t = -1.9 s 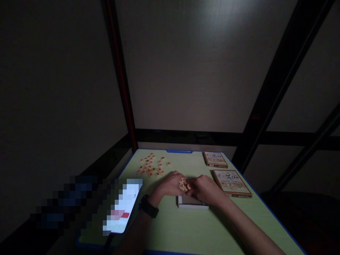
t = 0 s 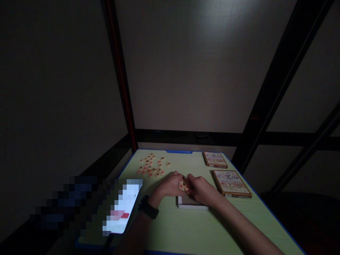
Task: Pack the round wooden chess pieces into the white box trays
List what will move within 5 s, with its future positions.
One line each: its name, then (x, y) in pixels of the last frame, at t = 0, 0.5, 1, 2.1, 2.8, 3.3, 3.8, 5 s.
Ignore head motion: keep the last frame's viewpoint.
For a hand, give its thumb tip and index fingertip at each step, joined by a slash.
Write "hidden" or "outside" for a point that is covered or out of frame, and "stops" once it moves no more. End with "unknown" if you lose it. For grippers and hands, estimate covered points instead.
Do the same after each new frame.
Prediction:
left hand: (183, 195)/(183, 186) (177, 185)/(178, 169) unknown
right hand: (192, 192)/(188, 186) (193, 194)/(192, 188) (191, 183)/(194, 183) (190, 181)/(193, 183) (190, 170)/(187, 167) (193, 170)/(189, 164) (188, 174)/(187, 168) (188, 177)/(183, 170)

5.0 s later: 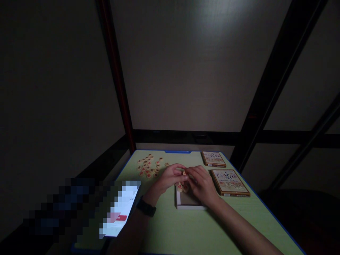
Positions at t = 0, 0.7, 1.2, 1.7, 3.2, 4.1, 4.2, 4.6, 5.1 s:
round wooden chess piece: (185, 173) (188, 172) (187, 174) (181, 192) stops
left hand: (189, 179)/(186, 171) (185, 173)/(186, 172) (185, 170)/(184, 174) (174, 162)/(175, 167) (180, 176)/(182, 181) stops
right hand: (187, 177)/(181, 170) (187, 174)/(185, 170) (187, 176)/(186, 172) (182, 195)/(180, 191) (182, 201)/(178, 188) (186, 200)/(177, 194) (185, 200)/(178, 194) (189, 200)/(183, 195) (189, 199)/(183, 195)

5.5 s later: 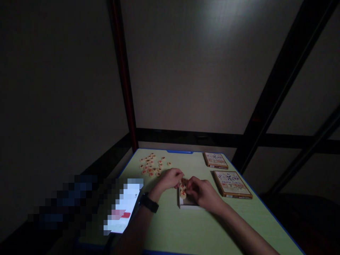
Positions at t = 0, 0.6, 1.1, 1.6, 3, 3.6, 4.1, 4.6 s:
round wooden chess piece: hidden hidden hidden hidden hidden (185, 170) (186, 172) (190, 175)
left hand: (182, 174)/(183, 179) (149, 164)/(151, 166) (140, 173)/(146, 171) (143, 172)/(146, 172) (191, 177)/(195, 177) (191, 175)/(188, 167) (189, 167)/(186, 171) (193, 172)/(190, 173)
right hand: (190, 192)/(188, 190) (199, 177)/(194, 174) (197, 179)/(192, 177) (197, 180)/(192, 180) (194, 180)/(190, 168) (195, 177)/(192, 170) (194, 176)/(192, 170) (193, 178)/(191, 173)

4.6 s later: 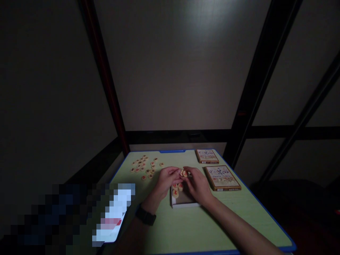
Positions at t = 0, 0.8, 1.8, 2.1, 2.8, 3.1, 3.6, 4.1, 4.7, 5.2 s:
round wooden chess piece: (184, 173) (185, 175) (181, 193) (181, 193) (184, 190) (182, 193) stops
left hand: (184, 170)/(182, 172) (184, 174)/(180, 172) (172, 168)/(174, 171) (173, 171)/(176, 173) (173, 172)/(176, 176) stops
right hand: (184, 177)/(183, 171) (184, 179)/(181, 172) (187, 196)/(177, 189) (187, 195)/(179, 192) (188, 194)/(181, 188) (186, 197)/(180, 191) (183, 198)/(181, 193) (181, 200)/(180, 188) (180, 202)/(179, 188) (184, 200)/(179, 188)

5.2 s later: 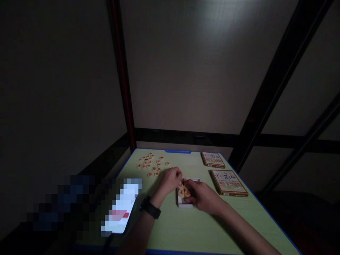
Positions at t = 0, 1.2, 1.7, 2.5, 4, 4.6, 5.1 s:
left hand: (179, 174)/(182, 177) (179, 174)/(181, 178) (154, 166)/(155, 165) (157, 177)/(156, 174) (144, 164)/(146, 164) (139, 172)/(143, 167) (151, 161)/(153, 161)
right hand: (189, 201)/(185, 189) (196, 179)/(191, 177) (193, 176)/(187, 175) (192, 178)/(190, 178) (189, 182)/(194, 186) (189, 182)/(192, 187) (188, 184)/(190, 188)

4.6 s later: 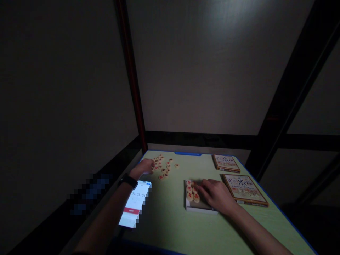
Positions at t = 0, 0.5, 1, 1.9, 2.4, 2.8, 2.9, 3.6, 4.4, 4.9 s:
round wooden chess piece: hidden hidden hidden hidden hidden hidden hidden (172, 186) (197, 177) (201, 176)
left hand: (150, 172)/(154, 168) (160, 162)/(163, 163) (167, 163)/(172, 163) (162, 160)/(164, 159) (157, 163)/(161, 163) (158, 163)/(162, 163) (158, 163)/(162, 163) (169, 184)/(170, 185) (194, 178)/(198, 179) (193, 180)/(195, 174)
right hand: (198, 185)/(201, 191) (197, 187)/(200, 191) (203, 180)/(206, 186) (202, 181)/(205, 188) (202, 182)/(205, 189) (201, 182)/(205, 189) (201, 182)/(205, 189) (202, 182)/(205, 188) (199, 186)/(197, 173) (203, 178)/(200, 174)

